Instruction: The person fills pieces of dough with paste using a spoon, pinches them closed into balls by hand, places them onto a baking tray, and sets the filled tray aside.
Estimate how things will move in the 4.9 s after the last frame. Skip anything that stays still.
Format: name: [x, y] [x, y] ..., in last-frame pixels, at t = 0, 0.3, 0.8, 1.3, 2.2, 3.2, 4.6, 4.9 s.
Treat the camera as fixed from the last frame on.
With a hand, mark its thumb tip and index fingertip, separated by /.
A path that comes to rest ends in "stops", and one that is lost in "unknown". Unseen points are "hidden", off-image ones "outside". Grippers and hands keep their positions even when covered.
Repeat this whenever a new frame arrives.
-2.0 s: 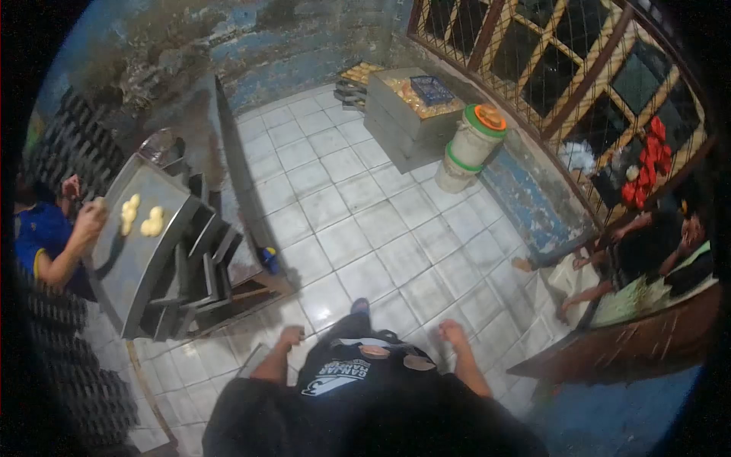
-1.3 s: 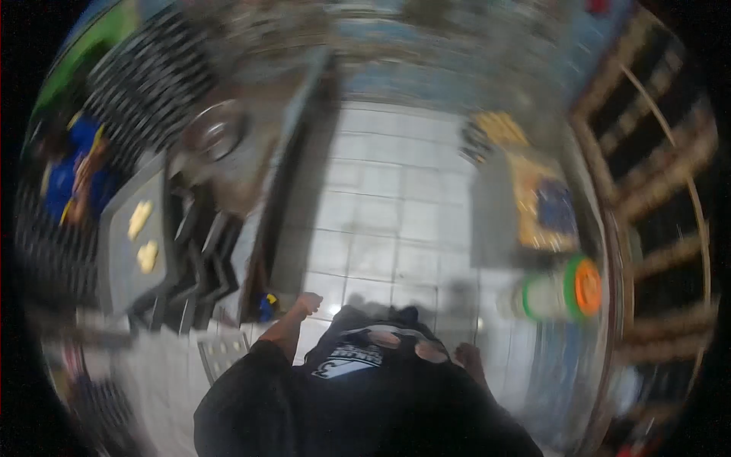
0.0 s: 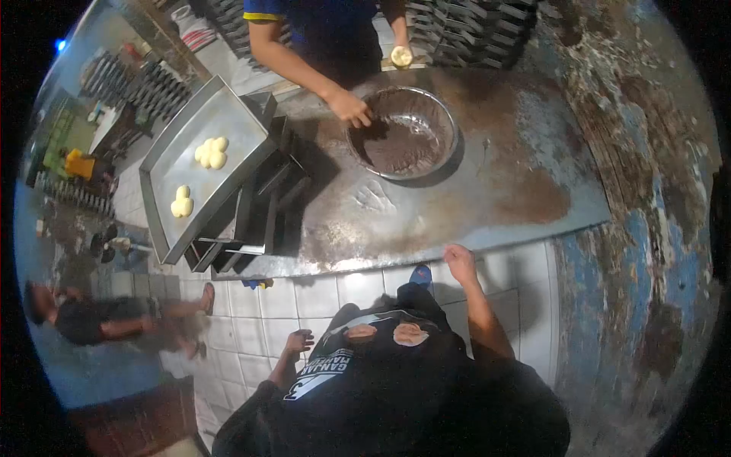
metal spoon: [485, 152] [485, 152] [485, 152] [485, 152] [485, 152] [485, 152] [394, 197] [396, 170]
pale yellow dough piece: [220, 144] [220, 144] [220, 144] [221, 144] [442, 185] [351, 193] [352, 183] [394, 201]
left hand: [313, 339]/[316, 333] [322, 305]/[322, 304] [230, 251]/[219, 237] [214, 181]/[210, 170] [432, 166]/[437, 173] [369, 196]/[360, 183] [357, 187]/[350, 174] [414, 207]/[399, 188]
right hand: [447, 252]/[447, 249] [423, 236]/[423, 234] [283, 246]/[285, 247] [215, 136]/[223, 128] [450, 181]/[444, 174] [485, 141]/[485, 139] [413, 200]/[409, 193] [403, 192]/[398, 172]

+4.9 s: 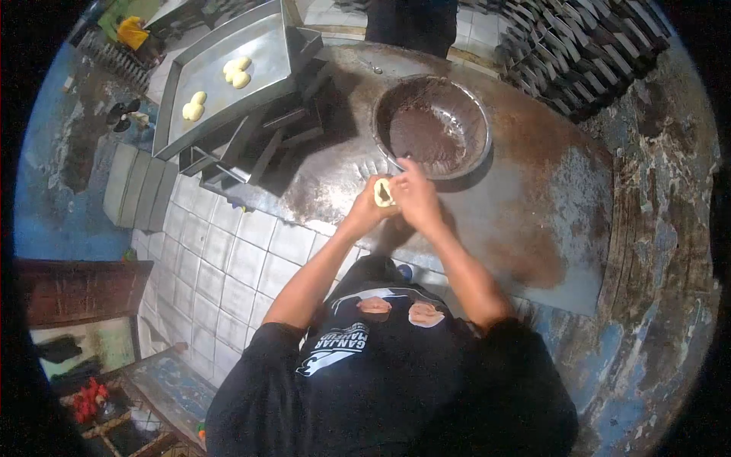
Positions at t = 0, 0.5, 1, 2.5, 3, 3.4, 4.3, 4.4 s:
metal spoon: [405, 161] [402, 173] hidden hidden [191, 167] [279, 172] [386, 184] [383, 170]
pale yellow dough piece: [384, 192] [382, 206] [316, 215] [214, 109] [217, 101] stops
pale yellow dough piece: [241, 79] [241, 79] [241, 79] [241, 79] [221, 91] [332, 190] [323, 179] [324, 166]
left hand: [399, 207]/[394, 182] [398, 202]/[398, 179] [343, 221]/[344, 189] [154, 190]/[139, 174] [168, 142]/[171, 132] [310, 169]/[321, 186] [337, 187]/[333, 163] [339, 173]/[336, 154]
right hand: [393, 188]/[399, 166] [400, 203]/[407, 186] [336, 213]/[322, 200] [204, 113]/[199, 99] [208, 99]/[217, 91] [323, 196]/[326, 187] [392, 205]/[395, 200] [389, 191]/[391, 184]

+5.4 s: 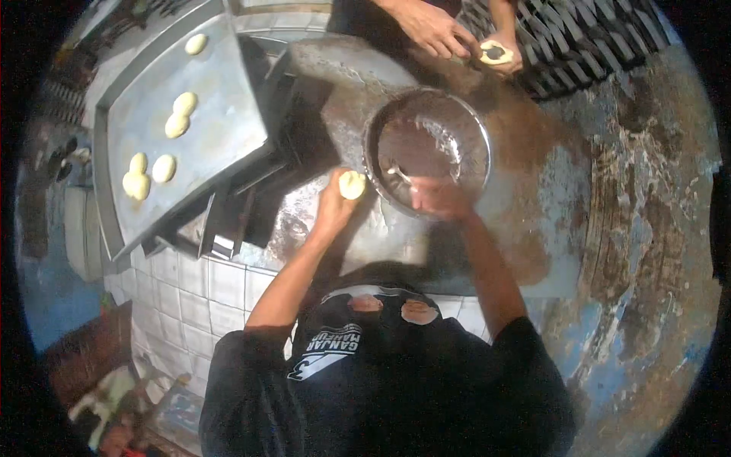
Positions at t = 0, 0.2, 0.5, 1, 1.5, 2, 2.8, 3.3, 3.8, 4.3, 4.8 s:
metal spoon: [399, 174] [388, 203] [382, 241] hidden hidden hidden hidden hidden hidden hidden hidden
pale yellow dough piece: [352, 184] [376, 181] [336, 208] [333, 280] [294, 320] [217, 337] [141, 262] [127, 197] [123, 146] stops
pale yellow dough piece: hidden hidden hidden hidden hidden hidden hidden hidden hidden [96, 196] [365, 335]
left hand: [359, 189]/[353, 174] [377, 189]/[365, 174] [341, 221]/[332, 209] [360, 302]/[341, 283] [300, 352]/[293, 329] [226, 361]/[225, 339] [120, 313]/[107, 287] [108, 298]/[102, 288] [85, 260]/[78, 242] [110, 222]/[110, 203] [353, 324]/[356, 329]
right hand: [419, 191]/[409, 188] [398, 224]/[389, 207] [402, 259]/[397, 244] [378, 301]/[373, 280] [297, 341]/[289, 328] [209, 381]/[190, 362] [117, 293]/[120, 285] [113, 166]/[111, 146] [91, 128]/[106, 118] [95, 211]/[100, 187] [361, 346]/[362, 328]

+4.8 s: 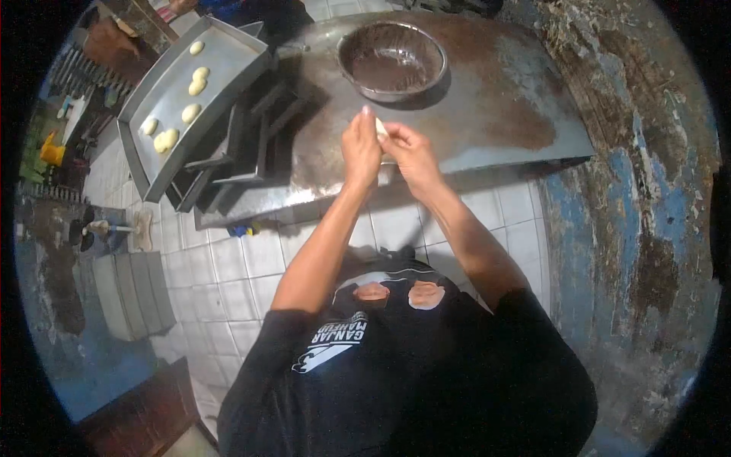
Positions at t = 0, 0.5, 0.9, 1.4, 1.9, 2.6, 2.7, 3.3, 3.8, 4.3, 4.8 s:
metal spoon: hidden [375, 164] [377, 108] [378, 104] [369, 98] hidden hidden hidden [381, 123] stops
pale yellow dough piece: [379, 129] [352, 173] [327, 113] [327, 92] [358, 85] [382, 108] [391, 107] [374, 133] [278, 138] [168, 85] [176, 95]
left hand: [361, 113]/[370, 131] [367, 172]/[364, 160] [342, 109]/[335, 95] [338, 85]/[330, 76] [356, 79]/[347, 72] [404, 104]/[396, 101] [412, 99]/[410, 100] [401, 116]/[392, 115] [251, 123]/[267, 109] [136, 172]/[125, 166] [119, 201]/[113, 191]
right hand: [380, 138]/[375, 128] [386, 154]/[382, 149] [387, 94]/[384, 94] [387, 86]/[385, 86] [376, 92]/[369, 83] [417, 94]/[411, 76] [413, 104]/[412, 88] [406, 99]/[398, 76] [273, 162]/[262, 121] [158, 98]/[163, 93] [153, 97]/[159, 90]

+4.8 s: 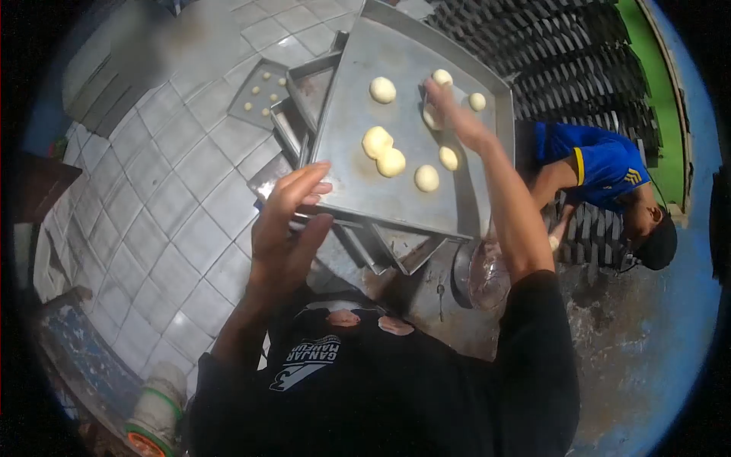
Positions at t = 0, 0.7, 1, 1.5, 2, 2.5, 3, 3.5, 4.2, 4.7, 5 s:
metal spoon: [441, 298] [441, 298] [441, 298] [441, 298] [441, 291] [471, 278] [493, 277] [484, 289] [486, 284] hidden hidden
pale yellow dough piece: [448, 158] [451, 163] [466, 306] [452, 347] [449, 309] [465, 274] [466, 262] [440, 244] [469, 265] [450, 301] [455, 314]
left hand: [324, 216]/[327, 174] [412, 253]/[422, 240] [472, 303]/[474, 305] [463, 342]/[456, 332] [461, 323]/[467, 304] [477, 285]/[481, 269] [479, 274]/[481, 260] [451, 258]/[454, 248] [481, 276]/[484, 264] [460, 325]/[470, 306] [475, 339]/[473, 327]
right hand: [436, 95]/[434, 84] [457, 167]/[460, 163] [476, 327]/[488, 317] [469, 359]/[471, 350] [439, 308]/[441, 303] [476, 283]/[474, 287] [494, 289]/[486, 286] [487, 296]/[484, 294] [480, 297]/[480, 290] [479, 315]/[483, 303] [481, 343]/[492, 328]

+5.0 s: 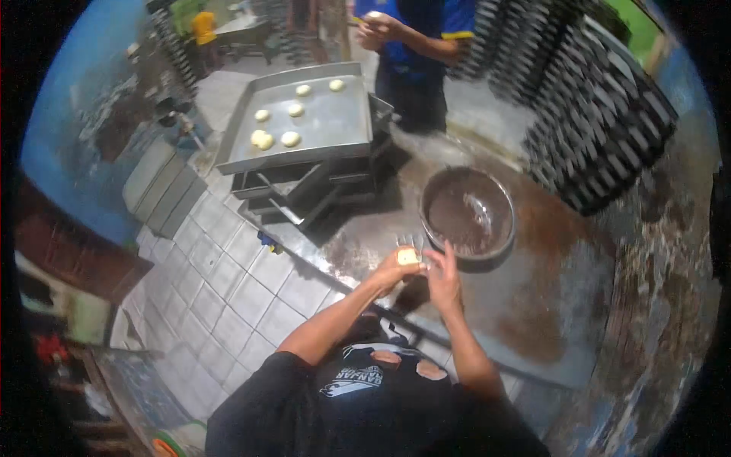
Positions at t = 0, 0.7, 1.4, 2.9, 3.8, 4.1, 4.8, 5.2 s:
metal spoon: hidden hidden hidden hidden [413, 251] [406, 244] [434, 227] [430, 205]
pale yellow dough piece: [408, 256] [373, 260] [330, 214] [332, 132] stops
pale yellow dough piece: [265, 142] [265, 142] [265, 142] [302, 189] [370, 285] [369, 248] [389, 212] [420, 212]
left hand: [423, 267]/[420, 255] [394, 269]/[396, 261] [299, 186]/[317, 170] [276, 168]/[289, 169] [387, 295]/[389, 278] [389, 253]/[387, 236] [402, 210]/[401, 198] [425, 211]/[418, 196]
right hand: [431, 267]/[441, 245] [404, 265]/[417, 230] [315, 182]/[307, 189] [276, 178]/[280, 164] [426, 265]/[428, 260] [412, 261]/[414, 259] [443, 233]/[442, 230] [433, 219]/[432, 210]

